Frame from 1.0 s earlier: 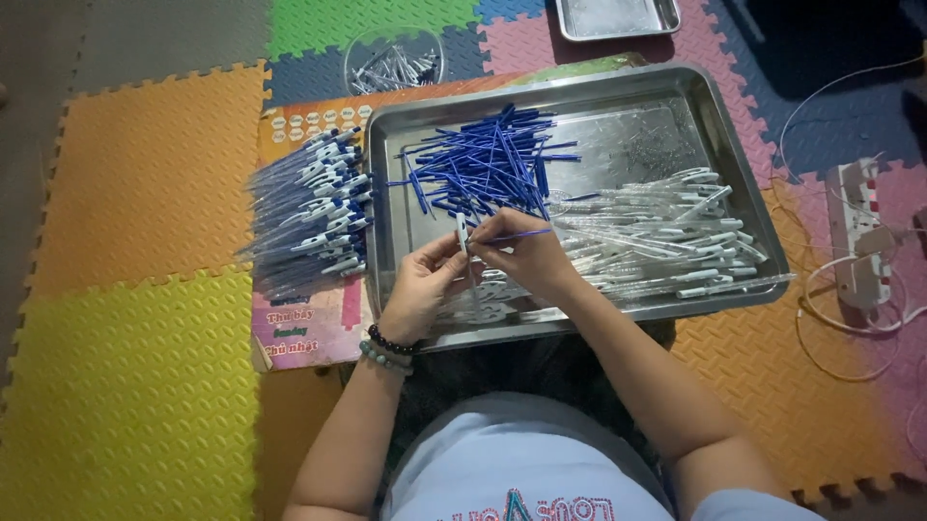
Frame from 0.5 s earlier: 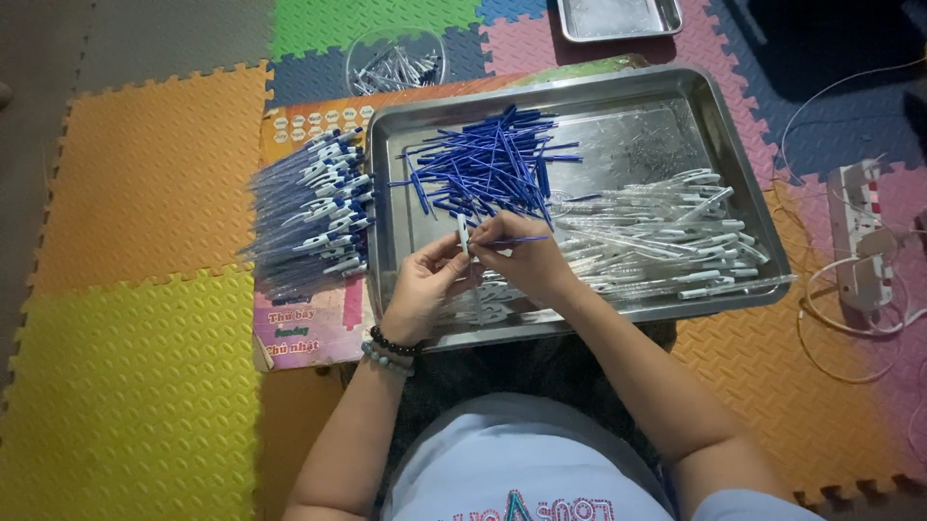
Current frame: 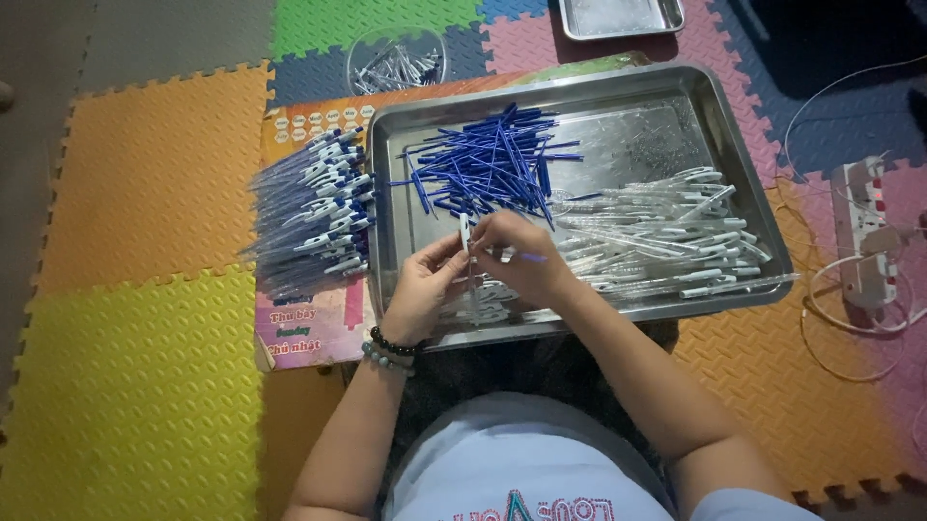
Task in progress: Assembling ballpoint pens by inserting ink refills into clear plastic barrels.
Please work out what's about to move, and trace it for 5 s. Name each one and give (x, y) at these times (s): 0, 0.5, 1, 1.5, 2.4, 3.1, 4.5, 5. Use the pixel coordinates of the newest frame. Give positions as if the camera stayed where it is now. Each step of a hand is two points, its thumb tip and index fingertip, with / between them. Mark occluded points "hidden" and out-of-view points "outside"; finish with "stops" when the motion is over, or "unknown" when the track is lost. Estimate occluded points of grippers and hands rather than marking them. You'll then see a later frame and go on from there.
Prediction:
clear pen barrel with white clip: (469, 262) (481, 273) (481, 282) (477, 279) (440, 268) (455, 270) (465, 253) (465, 253)
blue ink refill: (514, 256) (540, 216) (562, 182) hidden hidden (630, 130) hidden hidden
left hand: (464, 253)/(467, 234) (477, 272)/(485, 247) (478, 276)/(491, 250) (472, 273)/(476, 237) (444, 246)/(451, 247) (456, 254)/(445, 207) (326, 282)/(326, 261) (333, 284)/(335, 271)
right hand: (472, 252)/(484, 247) (488, 220)/(494, 230) (516, 168)/(505, 171) (493, 174)/(513, 134) (491, 222)/(483, 207) (623, 133)/(673, 89) outside/(771, 493) unknown

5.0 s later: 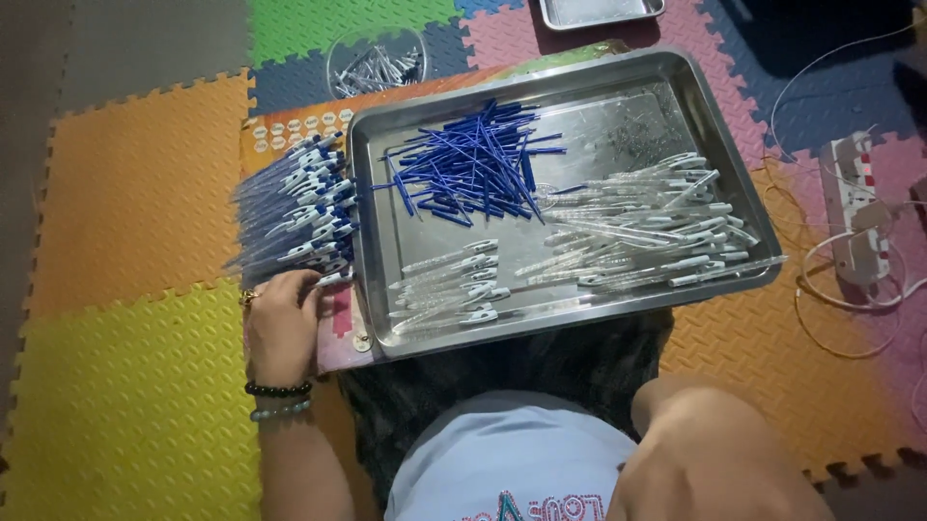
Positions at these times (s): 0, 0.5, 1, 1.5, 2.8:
blue ink refill: hidden hidden (472, 239) (490, 230) (498, 243)
clear pen with white clip and blue insert: (311, 284) (408, 263) (448, 258) (459, 260) (459, 265)
left hand: (321, 293)/(323, 280) (413, 259)/(409, 234) (452, 274)/(447, 241) (463, 265)/(461, 234) (458, 274)/(458, 243)

